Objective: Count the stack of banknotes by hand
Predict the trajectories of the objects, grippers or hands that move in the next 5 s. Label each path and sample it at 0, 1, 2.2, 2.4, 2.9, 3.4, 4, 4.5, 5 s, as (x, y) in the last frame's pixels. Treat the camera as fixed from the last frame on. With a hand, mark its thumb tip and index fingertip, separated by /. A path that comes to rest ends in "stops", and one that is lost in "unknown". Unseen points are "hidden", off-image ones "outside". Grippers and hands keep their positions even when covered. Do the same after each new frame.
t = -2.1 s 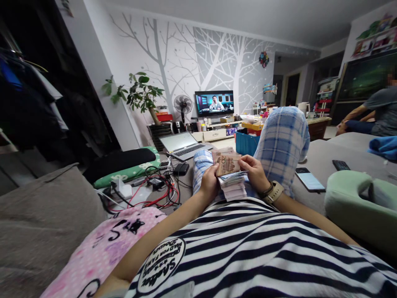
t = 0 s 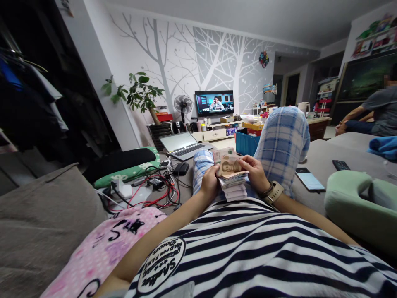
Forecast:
left hand: (221, 164)/(225, 166) (221, 165)/(225, 167) (221, 164)/(222, 168) (220, 164)/(222, 166) (220, 165)/(223, 167) (219, 165)/(220, 171) (220, 166)/(219, 173) (225, 167)/(224, 168) (219, 164)/(222, 165)

